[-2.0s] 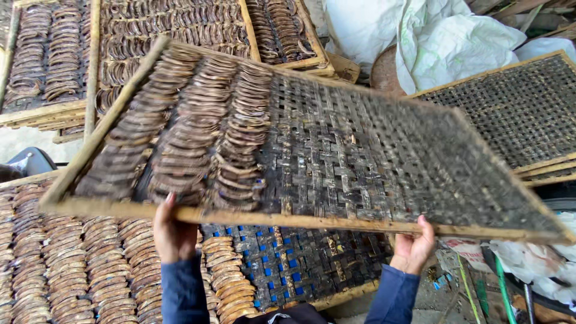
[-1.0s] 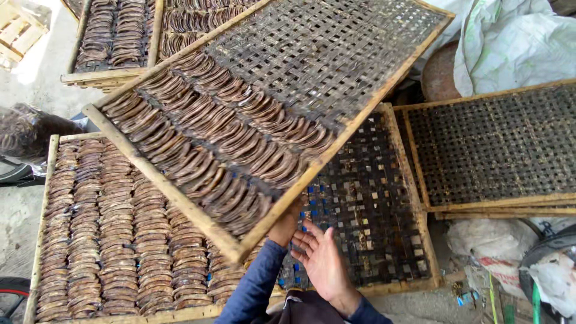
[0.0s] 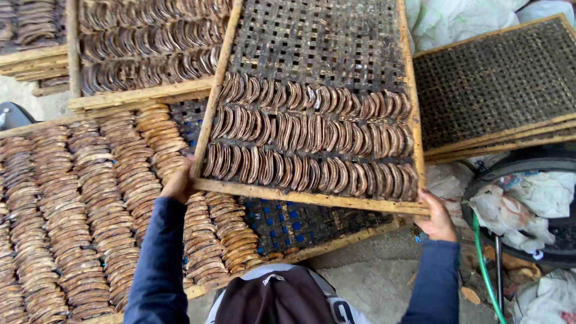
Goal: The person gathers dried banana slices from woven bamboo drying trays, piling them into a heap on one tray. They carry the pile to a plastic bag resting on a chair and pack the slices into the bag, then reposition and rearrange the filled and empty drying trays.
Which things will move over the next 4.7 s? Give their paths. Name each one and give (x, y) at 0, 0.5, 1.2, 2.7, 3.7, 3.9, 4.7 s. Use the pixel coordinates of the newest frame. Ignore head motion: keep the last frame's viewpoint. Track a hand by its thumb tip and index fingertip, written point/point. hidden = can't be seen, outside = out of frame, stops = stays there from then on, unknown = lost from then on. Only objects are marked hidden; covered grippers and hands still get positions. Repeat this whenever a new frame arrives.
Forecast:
woven bamboo tray partly filled with dark banana slices: (317, 76) (327, 89) (332, 120) (328, 125) (283, 60) (270, 40) (287, 72)
left hand: (184, 153)/(202, 161) (235, 166)/(226, 179) (256, 205)/(243, 190) (251, 195)/(239, 182) (188, 140)/(197, 149) (196, 131)/(207, 140) (248, 150)/(249, 150)
right hand: (422, 191)/(413, 189) (421, 180)/(416, 198) (402, 190)/(423, 184) (417, 190)/(429, 186) (406, 132)/(403, 140) (407, 78)/(412, 90) (381, 123)/(383, 118)

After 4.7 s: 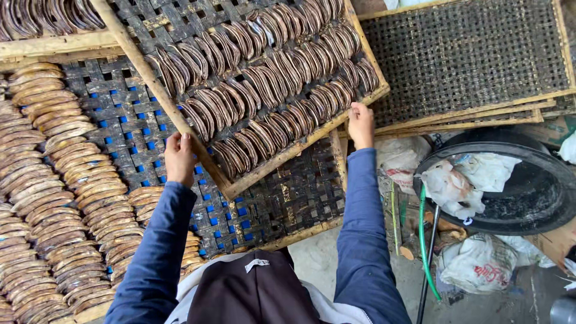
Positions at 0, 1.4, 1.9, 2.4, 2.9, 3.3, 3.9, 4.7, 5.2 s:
woven bamboo tray partly filled with dark banana slices: (229, 36) (227, 50) stops
dried banana slice: hidden (106, 183) (125, 191) (126, 196) stops
dried banana slice: hidden hidden hidden (210, 152) (178, 171) (132, 177) (135, 185) stops
dried banana slice: hidden hidden hidden hidden hidden hidden (226, 143) (142, 164) (147, 172)
left hand: (184, 135)/(186, 134) (117, 178)/(136, 176) (133, 182)/(129, 177) (126, 194)/(124, 189) (169, 174)/(174, 166) (135, 168)/(132, 166) (128, 183)/(126, 180) (134, 163)/(140, 156) (138, 170)/(137, 170)
right hand: (348, 107)/(351, 100) (161, 173)/(157, 173) (160, 180)/(158, 178) (218, 147)/(223, 137) (212, 147)/(209, 138) (162, 165)/(160, 161) (226, 145)/(227, 137) (156, 157)/(153, 153) (178, 172)/(172, 162)

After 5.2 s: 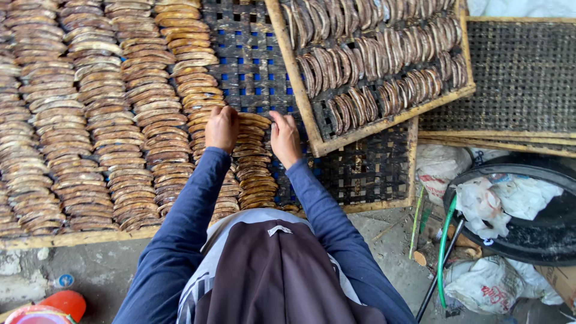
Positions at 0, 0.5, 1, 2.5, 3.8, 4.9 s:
dried banana slice: hidden (333, 104) (341, 109) (247, 100) stops
dried banana slice: hidden hidden hidden hidden (348, 102) (237, 99)
left hand: (236, 114)/(235, 114) (243, 127)/(240, 125) (248, 121)/(251, 120) (232, 102)/(229, 102) (235, 123)/(234, 121) (223, 89)/(227, 86)
right hand: (274, 123)/(271, 113) (327, 103)/(341, 100) (352, 100)/(347, 99) (266, 99)/(266, 97) (339, 103)/(354, 94) (248, 93)/(246, 89)

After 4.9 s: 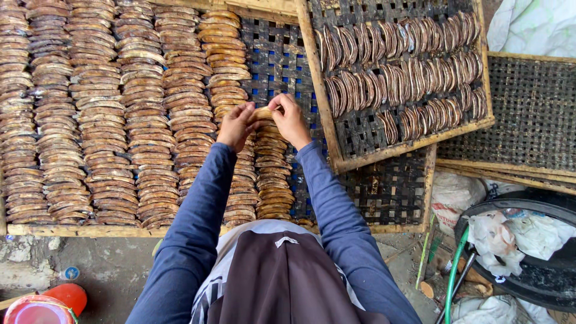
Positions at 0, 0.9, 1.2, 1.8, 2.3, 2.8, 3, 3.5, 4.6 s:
dried banana slice: hidden hidden (382, 123) (386, 122) (269, 104) (269, 98) stops
left hand: (250, 103)/(254, 101) (246, 114)/(245, 107) (234, 138)/(233, 134) (248, 141)/(247, 138) (254, 94)/(263, 96) (261, 99)/(257, 98) (256, 97)/(254, 96) (254, 108)/(253, 106) (238, 161)/(236, 157)
right hand: (274, 109)/(273, 106) (302, 126)/(301, 125) (377, 117)/(391, 108) (390, 121)/(391, 118) (280, 109)/(279, 107) (279, 100)/(280, 96) (281, 101)/(281, 98) (308, 125)/(307, 119) (397, 111)/(403, 108)

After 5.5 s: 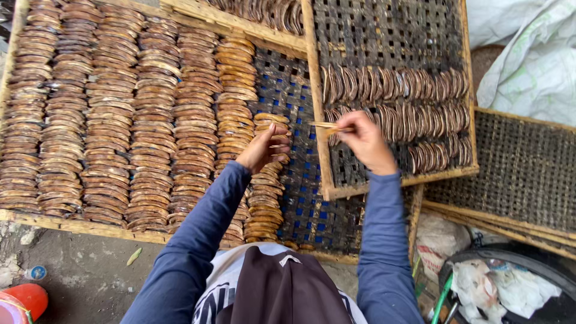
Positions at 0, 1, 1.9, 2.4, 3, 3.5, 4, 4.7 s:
small bunch of dried banana slices: (328, 127) (253, 94) (253, 98) (265, 102) (254, 103) (264, 99) (262, 112) (264, 100)
left hand: (272, 127)/(285, 134) (255, 99)/(247, 97) (251, 96)/(250, 95) (262, 103)/(264, 102) (249, 100)/(249, 98) (261, 91)/(265, 88) (265, 98)/(264, 93) (265, 96)/(262, 79)
right hand: (340, 134)/(341, 129) (276, 110)/(280, 111) (274, 116)/(271, 112) (277, 108)/(281, 98) (283, 114)/(284, 113) (278, 108)/(281, 93) (277, 115)/(274, 114) (273, 108)/(280, 95)

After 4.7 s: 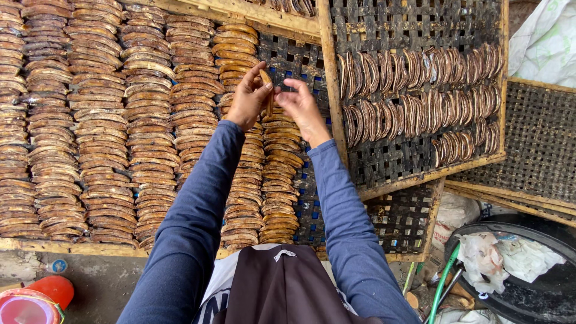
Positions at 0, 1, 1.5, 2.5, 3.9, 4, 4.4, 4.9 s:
small bunch of dried banana slices: (268, 90) (282, 103) (277, 104) stops
small bunch of dried banana slices: (439, 151) (439, 151) (439, 151) (454, 145) (287, 79) stops
left hand: (269, 85)/(264, 65) (271, 109)/(278, 102) (255, 125)/(256, 120) (234, 184)/(234, 179) (289, 89)/(290, 66) (289, 91)/(290, 68) (283, 92)/(286, 64) (264, 89)/(280, 57)
right hand: (279, 99)/(286, 83) (293, 105)/(290, 101) (404, 138)/(415, 133) (437, 144)/(438, 135) (294, 92)/(294, 85) (293, 93)/(295, 87) (293, 93)/(296, 87) (298, 87)/(298, 82)

